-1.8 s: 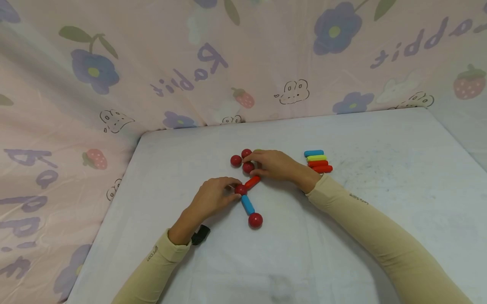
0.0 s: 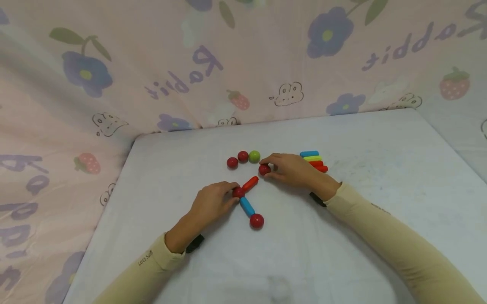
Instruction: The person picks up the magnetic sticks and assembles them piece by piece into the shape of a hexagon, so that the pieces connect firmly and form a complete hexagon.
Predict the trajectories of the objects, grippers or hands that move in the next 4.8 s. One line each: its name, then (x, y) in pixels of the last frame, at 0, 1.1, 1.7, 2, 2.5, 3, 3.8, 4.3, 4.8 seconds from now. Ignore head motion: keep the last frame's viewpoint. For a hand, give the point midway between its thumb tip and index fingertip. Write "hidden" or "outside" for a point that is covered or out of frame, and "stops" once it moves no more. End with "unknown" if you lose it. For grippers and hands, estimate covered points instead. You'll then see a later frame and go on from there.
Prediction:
red magnetic ball: (264, 170) (263, 170) (259, 172) (259, 172) (258, 172) (254, 171) stops
right hand: (265, 172) (264, 172) (260, 173) (260, 174) (267, 174) (311, 172) (323, 174) stops

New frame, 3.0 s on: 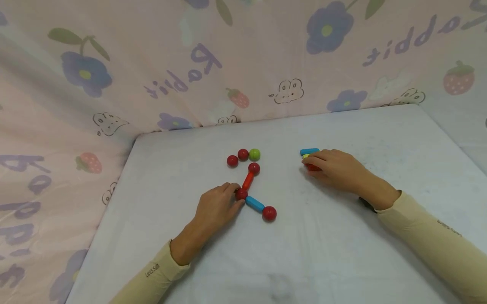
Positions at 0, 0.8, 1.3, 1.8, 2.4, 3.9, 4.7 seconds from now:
red magnetic stick: (314, 168) (318, 167) (319, 168) (319, 169) (317, 167) (280, 170) (268, 174)
right hand: (311, 170) (324, 172) (324, 173) (325, 173) (323, 171) (282, 173) (271, 176)

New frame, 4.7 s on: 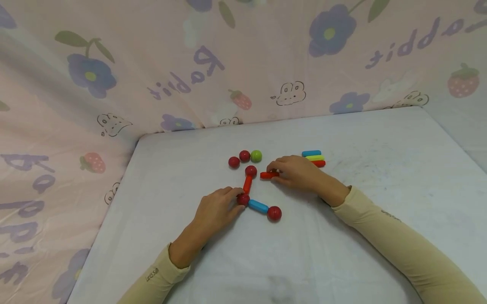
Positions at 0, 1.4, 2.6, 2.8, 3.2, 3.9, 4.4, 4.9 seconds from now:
red magnetic ball: (251, 171) (243, 175) (243, 178) (243, 178) stops
red magnetic stick: (269, 176) (257, 171) (256, 172) stops
left hand: (245, 202) (249, 207) (242, 182) (243, 179) (244, 181) stops
right hand: (272, 178) (261, 174) (260, 173) (259, 173) (259, 174) (261, 158) (257, 157) (257, 157)

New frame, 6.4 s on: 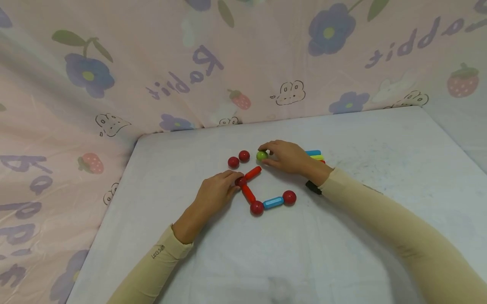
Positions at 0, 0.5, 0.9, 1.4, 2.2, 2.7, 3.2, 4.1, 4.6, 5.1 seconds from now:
magnetic stick-and-ball chain: (257, 205) (257, 205) (257, 206) (258, 205) (259, 207) (260, 207) (263, 207) (270, 208) stops
red magnetic ball: (240, 182) (241, 182) (241, 182) (241, 182) (242, 182) (241, 182) (243, 184) (245, 190) stops
green magnetic ball: (262, 156) (266, 159) (267, 161) (264, 165) (264, 165) (264, 165) (263, 166) (260, 167) stops
red magnetic stick: (322, 162) (322, 162) (322, 162) (322, 162) (322, 162) (318, 163) (314, 164) (315, 166) (313, 166) (306, 167)
left hand: (243, 183) (243, 183) (242, 183) (243, 183) (243, 184) (243, 185) (245, 187) (248, 193) stops
right hand: (263, 157) (268, 161) (268, 163) (266, 167) (268, 166) (287, 165) (312, 167) (321, 169) (321, 169) (311, 170)

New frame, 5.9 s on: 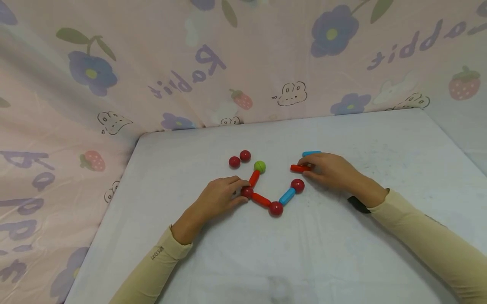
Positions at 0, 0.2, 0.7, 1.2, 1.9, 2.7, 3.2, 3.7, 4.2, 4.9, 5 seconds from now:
red magnetic stick: (301, 169) (297, 170) (295, 170) (288, 170) (277, 165) (274, 168) (273, 168) (271, 170) (271, 170) (267, 171) (266, 171)
left hand: (251, 195) (250, 195) (250, 195) (251, 195) (251, 195) (251, 196) (252, 196) (252, 198) (253, 199) (251, 189) (249, 183)
right hand: (305, 172) (302, 172) (300, 173) (294, 173) (282, 168) (279, 170) stops

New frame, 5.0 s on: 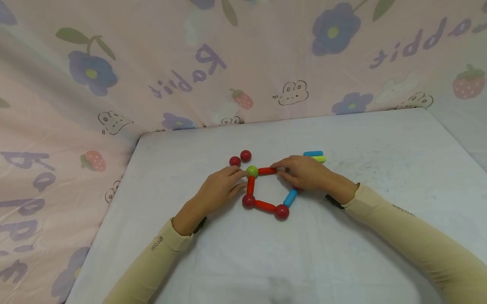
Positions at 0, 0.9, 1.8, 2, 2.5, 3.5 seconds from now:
red magnetic ball: (249, 201) (248, 213) stops
red magnetic stick: (250, 186) (246, 196) stops
green magnetic ball: (252, 171) (244, 182) stops
red magnetic stick: (267, 171) (258, 177) stops
right hand: (277, 173) (279, 168) (255, 155) (249, 155) (251, 157) (251, 159)

